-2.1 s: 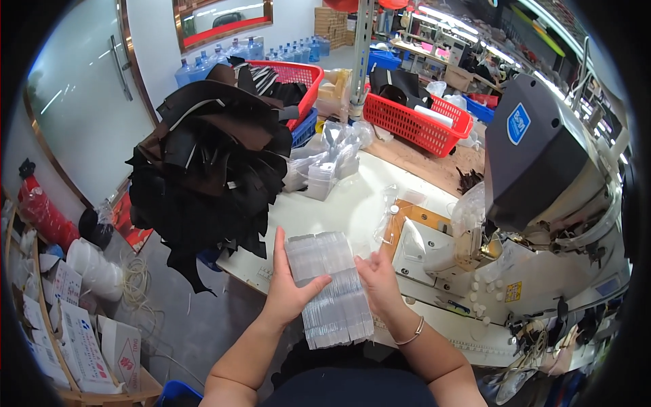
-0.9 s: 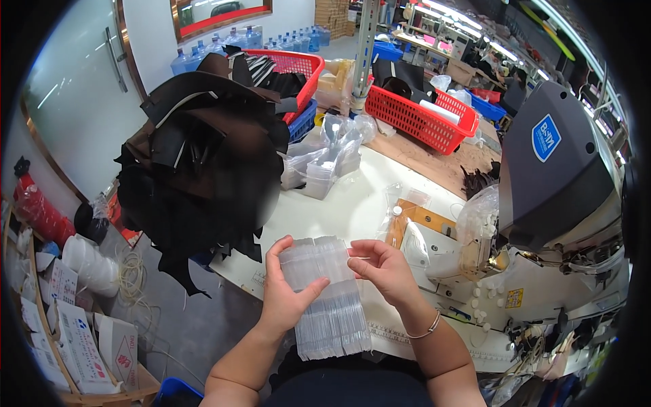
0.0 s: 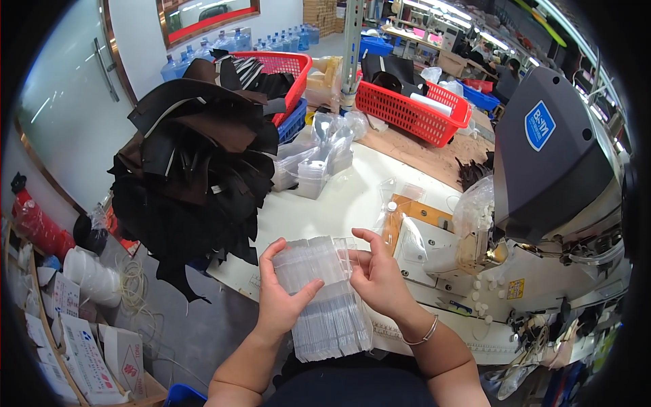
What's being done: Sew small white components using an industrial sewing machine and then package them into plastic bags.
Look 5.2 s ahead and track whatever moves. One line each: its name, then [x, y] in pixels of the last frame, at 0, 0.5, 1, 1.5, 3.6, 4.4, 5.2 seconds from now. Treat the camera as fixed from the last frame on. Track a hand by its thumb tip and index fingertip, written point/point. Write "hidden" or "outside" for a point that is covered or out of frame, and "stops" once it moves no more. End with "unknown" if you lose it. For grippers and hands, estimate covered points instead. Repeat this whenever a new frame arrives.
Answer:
right hand: [356, 270]/[354, 237] [348, 266]/[347, 257] [345, 269]/[342, 258] [345, 266]/[342, 259] [350, 264]/[349, 261] [351, 267]/[351, 263] [349, 266]/[352, 269]

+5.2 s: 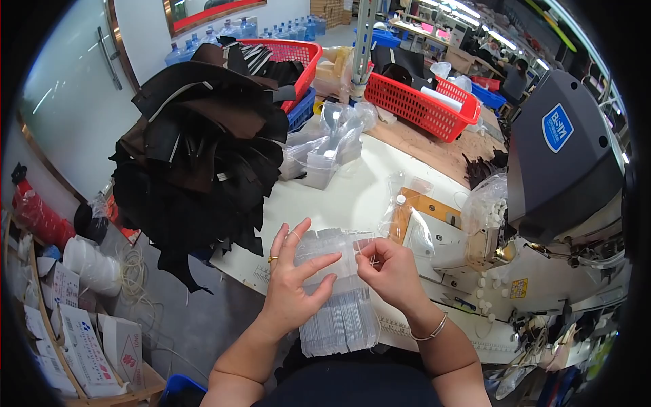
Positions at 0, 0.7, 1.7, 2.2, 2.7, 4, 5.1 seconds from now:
right hand: [358, 259]/[361, 262] [355, 265]/[354, 262] [363, 263]/[361, 259] [354, 270]/[353, 263] [357, 268]/[353, 265] [366, 263]/[368, 247] [353, 268]/[352, 267]

